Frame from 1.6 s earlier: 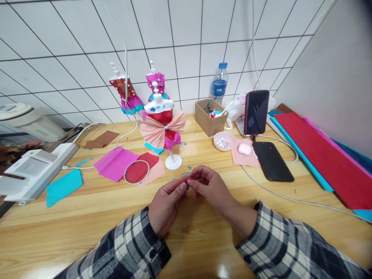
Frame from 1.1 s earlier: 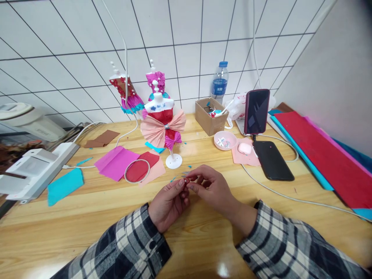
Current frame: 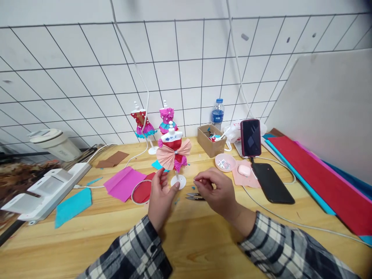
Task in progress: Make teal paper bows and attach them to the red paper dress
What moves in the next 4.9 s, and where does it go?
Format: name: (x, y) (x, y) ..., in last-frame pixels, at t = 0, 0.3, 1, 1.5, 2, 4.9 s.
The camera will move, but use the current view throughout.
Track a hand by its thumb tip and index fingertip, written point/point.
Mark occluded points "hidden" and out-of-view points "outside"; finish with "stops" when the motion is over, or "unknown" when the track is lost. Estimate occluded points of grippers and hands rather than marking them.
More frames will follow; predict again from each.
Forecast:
mini mannequin in red paper dress with peach bow: (174, 154) (175, 155) (179, 153) (179, 153) (183, 154) (197, 167)
left hand: (181, 183)/(169, 172) (181, 171)/(182, 176) (184, 177)/(187, 191) (183, 178)/(186, 190) (184, 180)/(187, 194) unknown
right hand: (196, 182)/(194, 182) (190, 168)/(188, 168) (190, 167)/(189, 169) (190, 167)/(189, 168) (190, 170)/(188, 171) (189, 188)/(189, 194)

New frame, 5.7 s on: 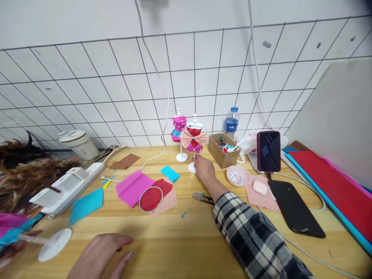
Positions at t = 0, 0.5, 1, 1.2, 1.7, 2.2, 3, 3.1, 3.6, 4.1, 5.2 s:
mini mannequin in red paper dress with peach bow: (194, 139) (193, 134) (205, 134) (196, 142) (176, 169) (176, 167) (184, 164) (187, 163) (180, 168) (178, 156) (181, 158)
thin white tape roll: (151, 199) (151, 199) (151, 199) (151, 199) (151, 199) (151, 199) (151, 199) (151, 199) (151, 199) (151, 199) (148, 190)
black thread snips: (203, 198) (203, 198) (203, 198) (203, 198) (203, 198) (204, 201) (200, 198) (199, 197) (200, 196) (201, 190) (206, 199)
right hand: (195, 159)/(194, 161) (194, 153)/(193, 153) (197, 152)/(195, 155) (192, 168)/(190, 174) (187, 189)/(187, 190) (202, 192)/(202, 186) (204, 192)/(203, 190) (204, 192)/(203, 189) (207, 188)/(205, 185) (209, 187)/(208, 187) (213, 196)/(212, 194)

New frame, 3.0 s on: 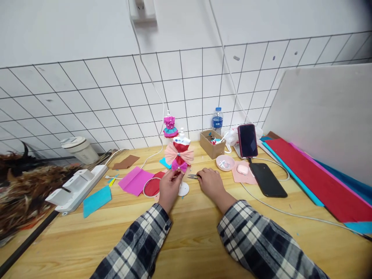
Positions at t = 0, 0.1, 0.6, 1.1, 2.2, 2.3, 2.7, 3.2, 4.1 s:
thin white tape roll: (152, 188) (152, 188) (152, 188) (152, 188) (151, 181) (150, 182) (143, 181) (162, 189) (175, 199)
left hand: (182, 174)/(183, 175) (183, 175)/(182, 174) (180, 172)/(179, 173) (180, 164)/(179, 164) (152, 189)/(154, 182) (154, 191)/(155, 182) (151, 189)/(145, 173) (170, 198)/(172, 191) (178, 209)/(183, 210)
right hand: (198, 177)/(198, 177) (198, 178)/(197, 176) (200, 174)/(199, 172) (202, 174)/(202, 174) (206, 180)/(205, 179) (206, 180)/(205, 180) (206, 180)/(204, 180) (191, 190)/(189, 186) (225, 170)/(226, 172)

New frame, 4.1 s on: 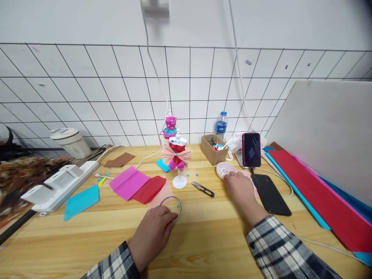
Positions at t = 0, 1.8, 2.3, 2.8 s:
shallow pink plastic dish: (226, 170) hidden hidden (314, 211)

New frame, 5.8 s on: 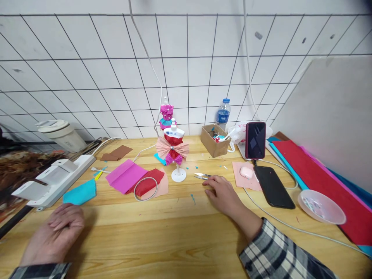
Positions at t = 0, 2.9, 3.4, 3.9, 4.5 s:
shallow pink plastic dish: (321, 206) hidden (5, 243) hidden hidden
black thread snips: (203, 177) (208, 177) (208, 177) (210, 173) (209, 171)
right hand: (208, 190)/(203, 186) (175, 214)/(170, 204) (180, 203)/(178, 203) (219, 180)/(219, 178) (218, 177)/(217, 175)

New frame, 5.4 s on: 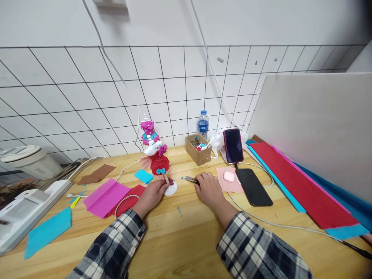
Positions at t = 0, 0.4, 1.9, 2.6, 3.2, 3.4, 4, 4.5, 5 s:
thin white tape roll: (126, 207) hidden (136, 205) (138, 203) stops
black thread snips: (191, 180) (192, 180) (198, 183) (198, 183) (198, 188) (196, 188) (194, 187) (202, 192) (202, 192)
large teal paper sheet: (49, 231) (49, 231) (49, 231) (49, 231) (49, 231) (65, 221) (145, 238) (158, 235) (168, 234)
left hand: (169, 183)/(173, 182) (151, 184)/(154, 181) (133, 198)/(135, 197) (122, 199)/(122, 195) (92, 214)/(88, 207) (78, 221)/(71, 224) (145, 214)/(146, 209) (141, 208)/(144, 204) (141, 211)/(144, 205)
right hand: (195, 184)/(196, 181) (196, 183)/(196, 180) (204, 183)/(204, 185) (202, 187)/(202, 184) (206, 186)/(203, 185) (203, 187)/(201, 185) (190, 195)/(191, 197) (170, 234)/(175, 234) (184, 217)/(185, 221)

